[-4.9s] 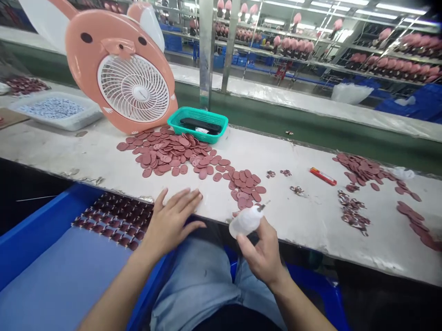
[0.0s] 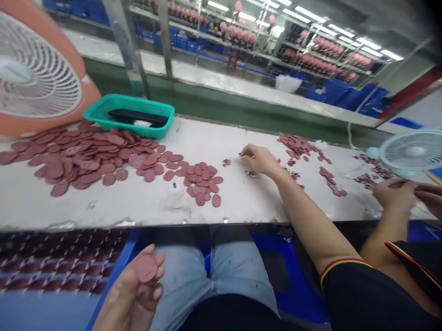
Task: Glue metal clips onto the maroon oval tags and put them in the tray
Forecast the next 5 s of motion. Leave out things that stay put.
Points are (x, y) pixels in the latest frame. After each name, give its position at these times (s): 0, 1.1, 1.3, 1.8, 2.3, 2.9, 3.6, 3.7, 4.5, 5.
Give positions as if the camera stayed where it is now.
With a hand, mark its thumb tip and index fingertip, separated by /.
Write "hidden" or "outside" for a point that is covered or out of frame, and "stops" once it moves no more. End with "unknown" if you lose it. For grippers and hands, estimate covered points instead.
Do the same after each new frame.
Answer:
maroon oval tag: hidden (164, 278) (164, 280) (162, 282) (160, 285) (148, 290) (104, 265) (92, 269) outside outside
small metal clip: (242, 156) (156, 282) (153, 289) (155, 294) (152, 299) (140, 298) (73, 297) (51, 303) outside outside
right hand: (239, 158)/(240, 157) (165, 285)/(156, 285) (164, 289)/(153, 293) (163, 292)/(154, 299) (159, 296)/(151, 303) (150, 298)/(132, 299) (93, 296)/(80, 288) (73, 310)/(62, 303) (144, 285)/(133, 289) (165, 259)/(150, 261)

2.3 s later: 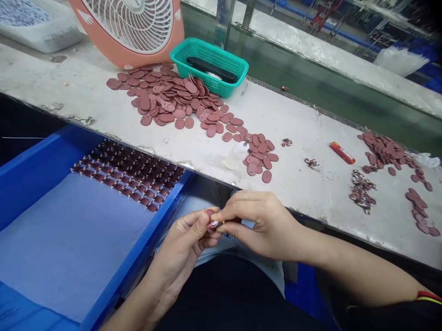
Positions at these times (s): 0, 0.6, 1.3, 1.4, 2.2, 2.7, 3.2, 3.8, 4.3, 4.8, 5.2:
translucent glue bottle: (236, 156) (236, 156) (236, 156) (236, 156) (236, 156) (236, 156) (234, 158) (208, 194) (233, 204) (279, 239) (271, 237)
maroon oval tag: (211, 219) (203, 218) (171, 186) (162, 186) (63, 181) (64, 178) (68, 178) stops
small metal clip: (215, 224) (206, 219) (157, 197) (143, 194) (50, 183) (53, 179) (60, 178) stops
maroon oval tag: hidden hidden hidden hidden hidden hidden hidden hidden (176, 210) (196, 217) (195, 220)
left hand: (219, 216)/(219, 213) (203, 216)/(207, 215) (166, 200)/(162, 200) (151, 196)/(151, 198) (58, 174)/(52, 174) (63, 170)/(57, 174) (157, 154)/(152, 130) (188, 228)/(179, 222) (167, 213)/(179, 193) (193, 221)/(200, 201) (191, 225)/(200, 205)
right hand: (219, 225)/(213, 227) (215, 223)/(201, 217) (169, 202)/(162, 193) (156, 205)/(150, 197) (195, 213)/(187, 213) (214, 203)/(205, 198) (220, 160)/(235, 151) (184, 203)/(195, 191) (232, 215)/(234, 197) (279, 255)/(266, 213) (268, 251)/(259, 211)

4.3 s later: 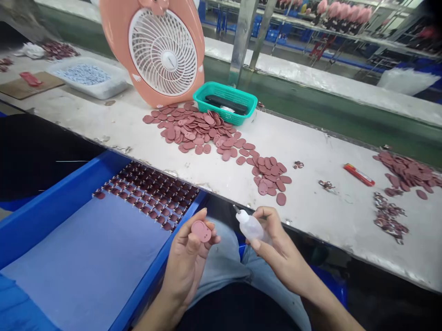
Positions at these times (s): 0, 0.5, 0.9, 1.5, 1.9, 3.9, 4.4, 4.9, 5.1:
translucent glue bottle: (251, 227) (303, 266) (295, 263) (298, 266) (295, 266) (240, 175) stops
maroon oval tag: (201, 231) (221, 239) (220, 241) (220, 241) (219, 242) hidden hidden hidden (253, 259)
small metal clip: (261, 106) (261, 106) (261, 106) (261, 106) (261, 106) hidden (296, 160) (289, 201) (289, 256)
left hand: (194, 233)/(202, 214) (220, 243)/(222, 223) (218, 247)/(223, 227) stops
right hand: (251, 238)/(252, 219) (305, 283)/(288, 238) (293, 278)/(280, 236) (287, 284)/(280, 238) (285, 278)/(275, 239) (331, 121)/(335, 118) (296, 161)/(293, 154) (288, 200)/(275, 191) (279, 265)/(268, 246)

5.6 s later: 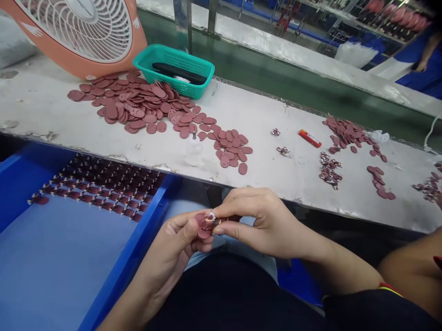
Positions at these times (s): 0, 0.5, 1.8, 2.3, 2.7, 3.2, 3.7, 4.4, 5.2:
maroon oval tag: (203, 225) (201, 224) (205, 224) (201, 221) (193, 224) (180, 224) (177, 221) (108, 199) (43, 207)
small metal clip: (211, 220) (204, 221) (201, 234) (200, 228) (191, 228) (176, 228) (177, 222) (92, 208) (31, 211)
left hand: (199, 216)/(210, 223) (200, 216)/(208, 224) (202, 222)/(210, 217) (198, 216)/(207, 214) (189, 219)/(199, 225) (174, 222)/(184, 223) (160, 217)/(184, 209) (105, 204)/(107, 207) (45, 205)/(37, 207)
right hand: (214, 232)/(205, 224) (212, 230)/(202, 228) (213, 237)/(191, 233) (206, 230)/(196, 230) (197, 233)/(184, 232) (181, 232)/(173, 233) (182, 225)/(171, 219) (150, 224)/(136, 217) (183, 215)/(171, 212)

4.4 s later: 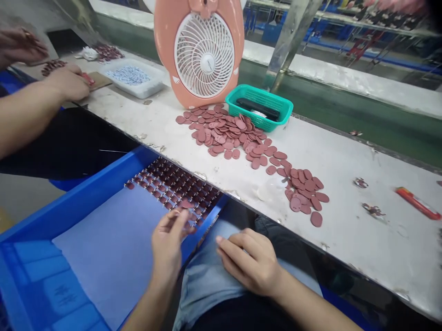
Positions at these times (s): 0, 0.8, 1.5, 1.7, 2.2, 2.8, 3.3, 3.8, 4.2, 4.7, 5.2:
translucent glue bottle: (271, 190) (271, 190) (286, 197) (320, 235) (331, 247) (319, 248) (411, 326) (396, 320) (389, 319) (383, 315) (386, 309)
maroon oval tag: (185, 205) (133, 190) (139, 189) stops
small metal clip: (177, 211) (127, 192) (135, 188) stops
maroon oval tag: hidden hidden hidden hidden (289, 251) (274, 267) (284, 263) (278, 264) stops
left hand: (185, 211)/(182, 212) (134, 189)/(129, 189) (247, 176)/(250, 159) (259, 203)/(267, 181) (291, 253)/(276, 231) (273, 270)/(278, 262) (293, 271)/(279, 247) (283, 275)/(276, 249) (279, 272)/(274, 248) (285, 274)/(274, 249) (278, 273)/(271, 248)
right hand: (223, 249)/(218, 239) (247, 247)/(239, 241) (272, 199)/(280, 197) (302, 235)/(307, 229) (296, 257)/(294, 237) (311, 254)/(309, 229) outside/(374, 281) outside/(359, 281) outside/(359, 281) (392, 325)/(347, 276) (397, 318)/(352, 271)

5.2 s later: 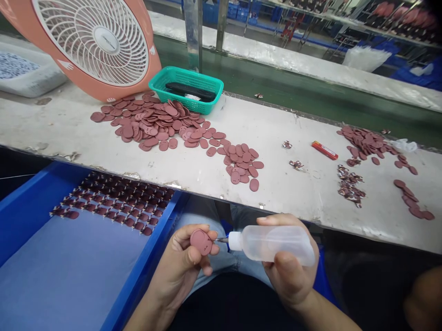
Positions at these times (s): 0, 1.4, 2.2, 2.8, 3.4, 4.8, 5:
translucent glue bottle: (275, 245) (204, 164) stops
maroon oval tag: (201, 243) hidden (222, 235) (224, 257) (221, 251) (223, 267) (221, 249)
small metal clip: (259, 96) hidden (292, 198) (237, 259) (229, 253) (236, 291) (226, 260)
right hand: (278, 249)/(261, 223) (306, 65)/(301, 64) (265, 200)/(261, 192) (236, 266)/(231, 255) (230, 258)/(225, 249) (242, 284)/(231, 281) (233, 262)/(227, 259)

